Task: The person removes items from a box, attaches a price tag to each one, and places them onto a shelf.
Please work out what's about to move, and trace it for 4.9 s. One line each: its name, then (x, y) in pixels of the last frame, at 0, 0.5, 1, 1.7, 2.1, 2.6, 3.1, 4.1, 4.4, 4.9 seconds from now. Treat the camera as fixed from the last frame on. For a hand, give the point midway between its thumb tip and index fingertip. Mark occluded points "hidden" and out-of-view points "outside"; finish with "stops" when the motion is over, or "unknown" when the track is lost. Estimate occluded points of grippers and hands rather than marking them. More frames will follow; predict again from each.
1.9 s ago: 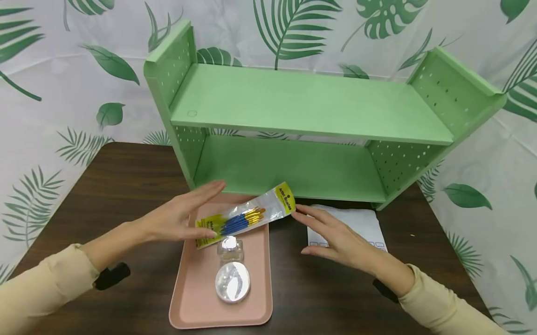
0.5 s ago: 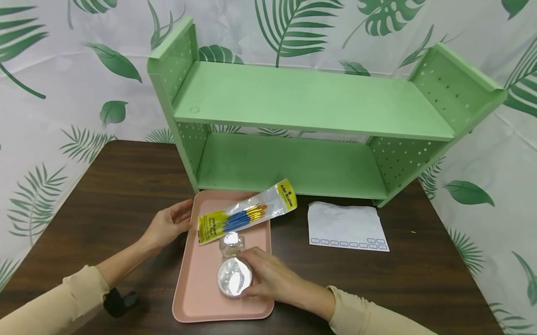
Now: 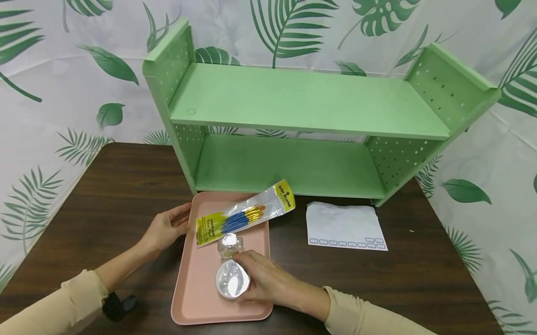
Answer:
round clear plastic container of metal pins: (232, 279) (233, 279) (289, 250) (326, 257) stops
left hand: (194, 215) (193, 215) (193, 215) (194, 215) (194, 215) (194, 215) (194, 216) (308, 213) stops
right hand: (237, 280) (239, 278) (297, 249) (333, 256) (335, 254) (379, 216) stops

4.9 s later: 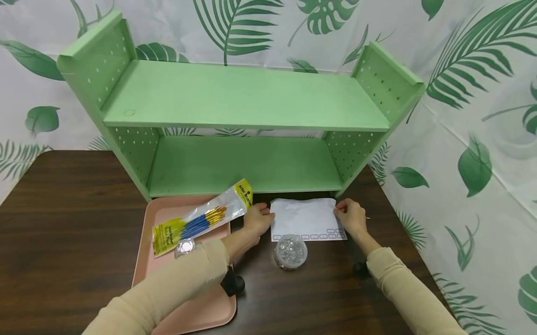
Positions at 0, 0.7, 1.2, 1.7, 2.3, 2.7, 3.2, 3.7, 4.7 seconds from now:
white sheet of price stickers: (306, 219) (307, 218) (307, 217) (307, 210) (302, 202) (301, 203) (302, 204) (300, 206) (299, 212)
small blue-bordered price sticker: (330, 232) (330, 232) (330, 232) (330, 223) (328, 214) (328, 213) (329, 215) (329, 217) (334, 216)
left hand: (273, 209) (278, 212) (277, 211) (273, 204) (265, 197) (266, 197) (266, 198) (266, 199) (266, 204)
right hand: (339, 209) (341, 208) (343, 207) (346, 204) (332, 210) (330, 211) (330, 213) (330, 216) (339, 217)

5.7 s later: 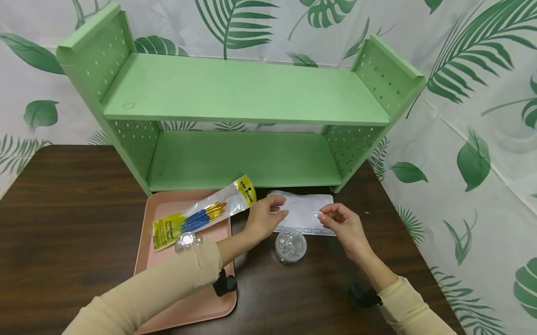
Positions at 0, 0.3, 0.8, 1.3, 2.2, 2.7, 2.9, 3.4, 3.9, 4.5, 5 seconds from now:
small blue-bordered price sticker: (318, 215) (306, 225) (295, 253) (289, 261) (291, 259) (291, 258) hidden hidden hidden hidden hidden
left hand: (290, 207) (305, 225) (291, 254) (287, 263) (289, 261) (290, 261) (288, 260) (285, 257) (287, 239) (290, 244) (290, 242)
right hand: (322, 213) (314, 223) (303, 254) (298, 263) (300, 260) (302, 246) (301, 243) (300, 243) (300, 243) (302, 243) (350, 186)

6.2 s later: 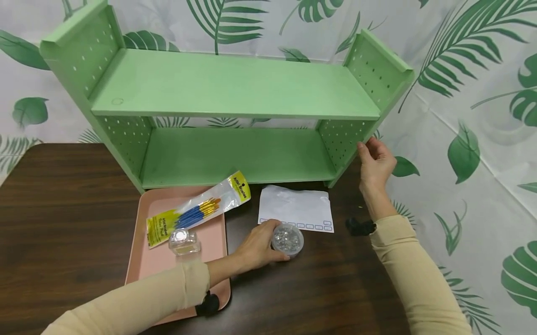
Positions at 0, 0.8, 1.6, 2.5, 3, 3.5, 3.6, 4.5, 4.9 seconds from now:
round clear plastic container of metal pins: (287, 240) (298, 181) (297, 96) (297, 90) stops
small blue-bordered price sticker: hidden (305, 199) (305, 103) (301, 96) stops
left hand: (288, 240) (296, 183) (296, 90) (298, 82) (299, 85) (298, 84) (298, 84) (289, 73) (277, 77)

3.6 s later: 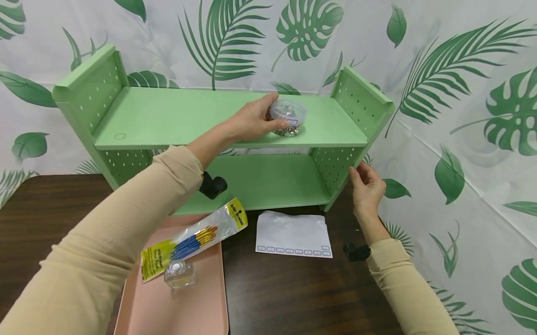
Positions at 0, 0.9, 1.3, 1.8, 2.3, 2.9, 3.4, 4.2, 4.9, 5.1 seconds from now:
left hand: (288, 113) (279, 104) (269, 108) (242, 139) (176, 189) (138, 226) (138, 234) stops

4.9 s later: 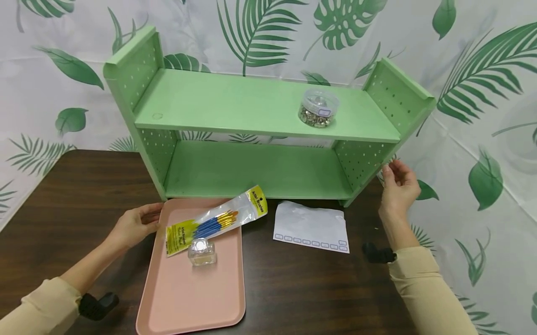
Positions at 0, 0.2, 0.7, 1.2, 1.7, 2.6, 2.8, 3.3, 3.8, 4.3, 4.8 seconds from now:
small glass perfume bottle: (202, 253) (202, 253) (202, 253) (202, 253) (202, 252) (205, 248) (212, 243) (271, 233) (295, 244) (300, 249) (300, 251)
right hand: (391, 162) (391, 166) (273, 199) (217, 237) (206, 246) (210, 236) (220, 227) (282, 219) (305, 232) (311, 240) (312, 244)

